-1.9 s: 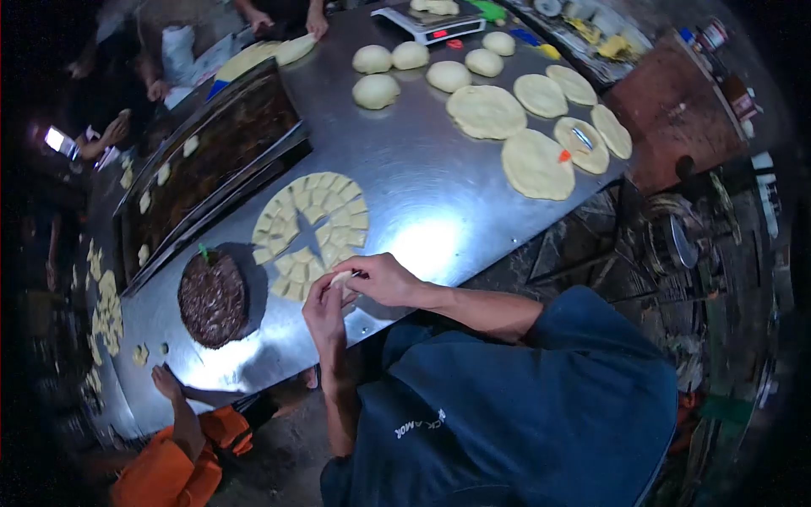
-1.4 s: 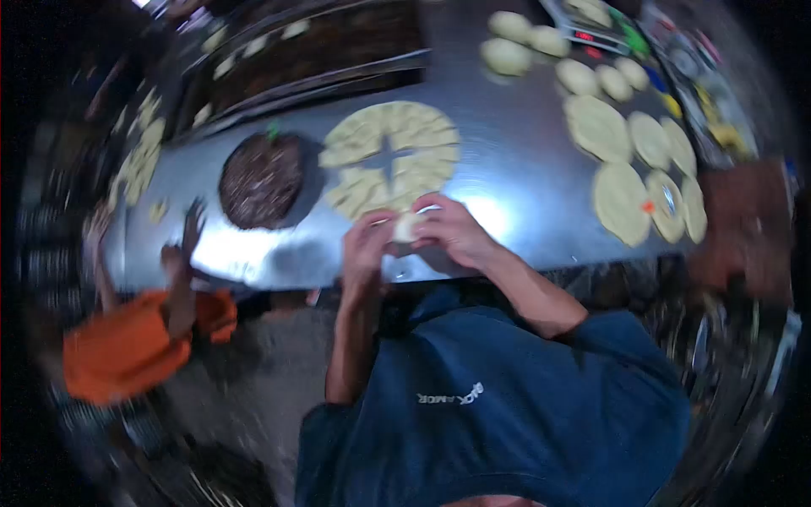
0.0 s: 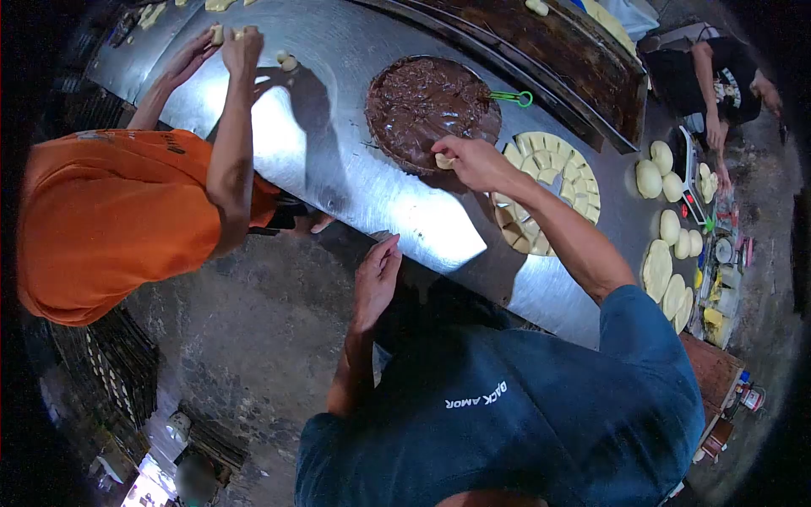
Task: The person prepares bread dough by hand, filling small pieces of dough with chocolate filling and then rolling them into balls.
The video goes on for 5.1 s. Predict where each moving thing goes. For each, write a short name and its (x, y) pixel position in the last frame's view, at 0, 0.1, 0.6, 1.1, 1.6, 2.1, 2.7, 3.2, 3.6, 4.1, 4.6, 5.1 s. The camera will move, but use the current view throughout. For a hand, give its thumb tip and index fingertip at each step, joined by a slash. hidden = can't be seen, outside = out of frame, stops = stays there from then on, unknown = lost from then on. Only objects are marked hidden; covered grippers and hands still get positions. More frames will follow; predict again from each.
small dough piece: (445, 160) (452, 159) (437, 154) (449, 185) (521, 236) (472, 231) (519, 247) (574, 295) (560, 273) (557, 259) (581, 285) (583, 280)
left hand: (397, 252)/(396, 237) (390, 253)/(389, 239) (378, 255)/(377, 241) (408, 241)/(407, 228) (482, 235)/(490, 215) (461, 244)/(461, 229) (517, 238)/(522, 229) (579, 291)/(581, 284) (566, 277)/(567, 261) (561, 262)/(562, 244) (575, 306)/(569, 288) (506, 286)/(500, 273)
right hand: (459, 162)/(437, 146) (466, 157)/(445, 144) (446, 150)/(428, 139) (458, 186)/(436, 172) (556, 230)/(529, 213) (503, 217)/(487, 212) (541, 244)/(541, 235) (603, 303)/(607, 296) (585, 292)/(587, 286) (583, 277)/(588, 270) (591, 298)/(594, 296) (571, 306)/(572, 302)

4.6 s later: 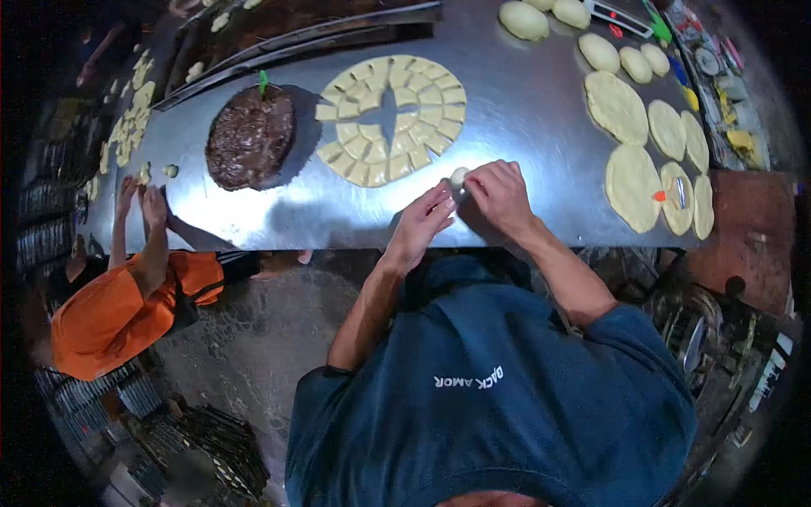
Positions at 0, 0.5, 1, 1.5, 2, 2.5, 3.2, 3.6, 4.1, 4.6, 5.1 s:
small dough piece: (460, 177) (470, 170) (479, 163) (486, 157) stops
small dough piece: (329, 152) (329, 152) (332, 147) (325, 179) (432, 185) (308, 154) (261, 164) (351, 182) (479, 198) (514, 188) hidden
left hand: (448, 206)/(446, 189) (354, 229)/(355, 220) (327, 145)/(323, 134) (314, 171)/(314, 169) (421, 181)/(420, 168) (340, 211)/(318, 188) (269, 223)/(276, 213) (326, 194)/(328, 185) (476, 195)/(480, 185) (506, 195)/(503, 180) (337, 156)/(328, 148)
right hand: (469, 184)/(471, 181) (490, 206)/(486, 201) (476, 156)/(476, 153) (482, 164)/(486, 142) (447, 185)/(444, 175) (308, 165)/(299, 137) (262, 166)/(247, 163) (361, 172)/(338, 163) (495, 196)/(491, 183) (526, 193)/(529, 187) (531, 210)/(527, 204)

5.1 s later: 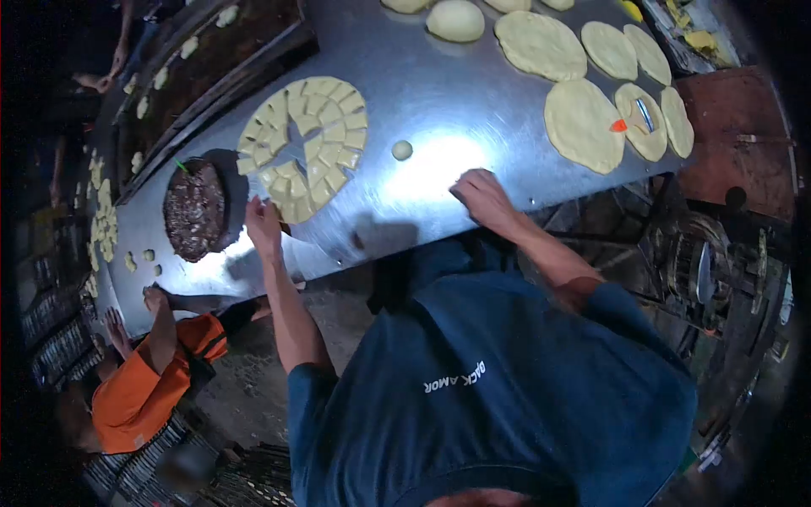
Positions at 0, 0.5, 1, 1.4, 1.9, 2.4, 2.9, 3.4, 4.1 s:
small dough piece: (278, 207) (277, 216) (261, 240) (325, 221) (356, 205) (212, 225) (203, 236) (213, 265) (293, 235)
left hand: (267, 202)/(259, 196) (278, 217)/(272, 217) (252, 239)/(248, 231) (319, 217)/(318, 207) (337, 207)/(338, 194) (256, 271)/(243, 258) (242, 308)/(238, 301) (218, 278)/(217, 264) (281, 243)/(273, 231)
right hand: (461, 192)/(454, 188) (474, 142)/(478, 141) (448, 175)/(447, 166) (411, 162)/(410, 135) (364, 197)/(355, 187) (216, 229)/(196, 211) (204, 231)/(199, 235) (207, 265)/(198, 265) (304, 228)/(286, 215)

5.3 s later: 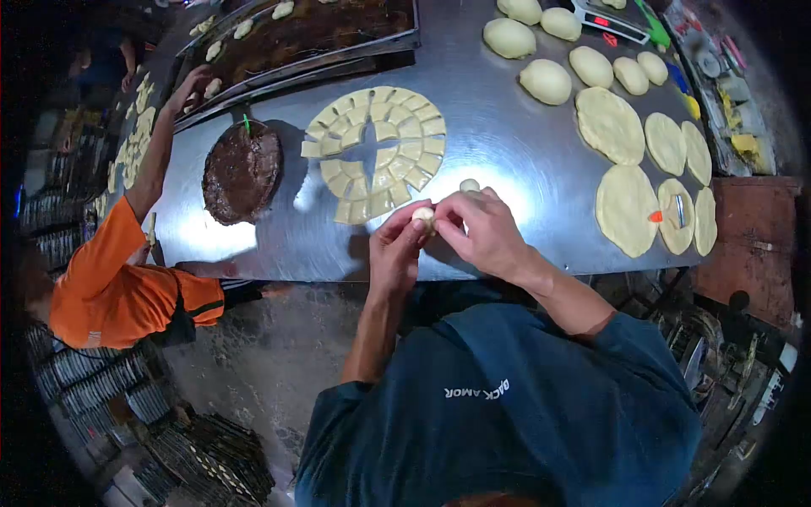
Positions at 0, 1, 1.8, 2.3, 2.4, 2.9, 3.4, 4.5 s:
small dough piece: (423, 219) (470, 221) hidden hidden hidden (488, 172) (472, 169) (472, 169)
small dough piece: (343, 212) (343, 212) (347, 213) (346, 216) (323, 227) (330, 237) (461, 218) (252, 192)
left hand: (419, 221)/(425, 203) (470, 224)/(471, 211) (347, 223)/(335, 213) (344, 221)/(335, 220) (322, 228)/(313, 225) (323, 239)/(317, 225) (453, 215)/(451, 204) (276, 297)/(274, 287)
right hand: (439, 225)/(440, 215) (480, 227)/(483, 226) (552, 193)/(555, 191) (536, 231)/(536, 231) (553, 213)/(556, 213) (485, 173)/(492, 160) (470, 215)/(467, 207) (255, 190)/(240, 192)

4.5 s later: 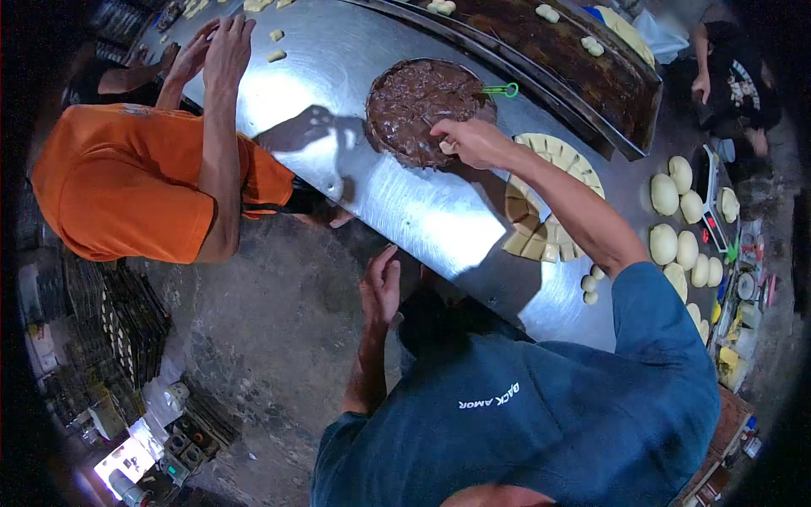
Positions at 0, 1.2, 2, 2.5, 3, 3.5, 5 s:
small dough piece: (447, 146) (579, 311) (554, 259) (591, 305) (604, 337) hidden (600, 292)
left hand: (394, 262)/(392, 248) (571, 303)/(573, 292) (548, 262)/(555, 248) (586, 304)/(591, 295) (568, 317)/(566, 305) (517, 241)/(505, 226) (596, 295)/(628, 280)
right hand: (456, 149)/(435, 134) (584, 314)/(584, 300) (562, 267)/(563, 257) (598, 317)/(602, 312) (597, 353)/(603, 349) (614, 316)/(615, 314) (597, 304)/(621, 285)

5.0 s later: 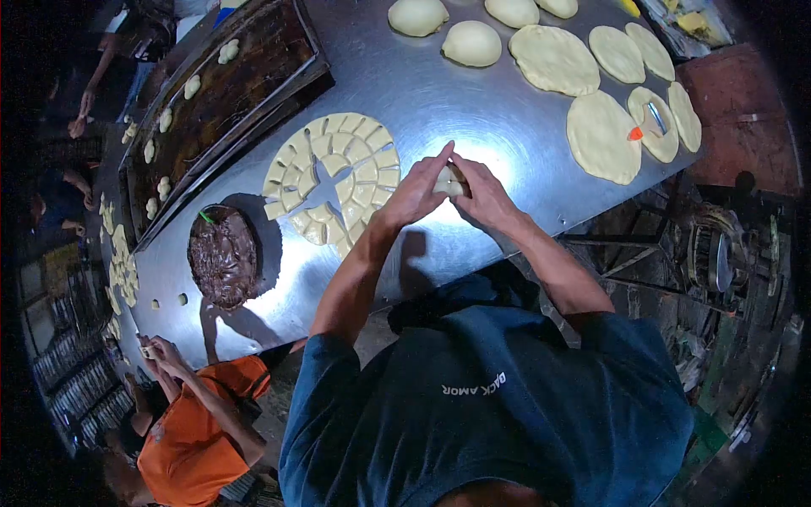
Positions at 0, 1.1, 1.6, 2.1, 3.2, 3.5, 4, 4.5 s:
small dough piece: (441, 185) hidden (266, 70) (274, 74) stops
small dough piece: (455, 188) hidden hidden (286, 65) stops
small dough piece: (445, 172) hidden hidden (272, 64) stops
small dough piece: (457, 175) hidden hidden (283, 55) stops
small dough piece: (345, 247) (348, 252) (315, 309) (332, 298) (240, 272) (240, 285) (255, 300) (347, 260)
left hand: (446, 191)/(451, 141) (354, 254)/(339, 254) (311, 307)/(312, 304) (325, 302)/(324, 292) (327, 319)/(306, 306) (308, 343)/(295, 337) (268, 317)/(269, 301) (346, 284)/(337, 272)
right hand: (459, 195)/(453, 154) (456, 223)/(440, 208) (264, 83)/(261, 71) (261, 159)/(252, 138) (245, 276)/(215, 269) (240, 282)/(225, 291) (248, 301)/(239, 303) (364, 267)/(339, 244)

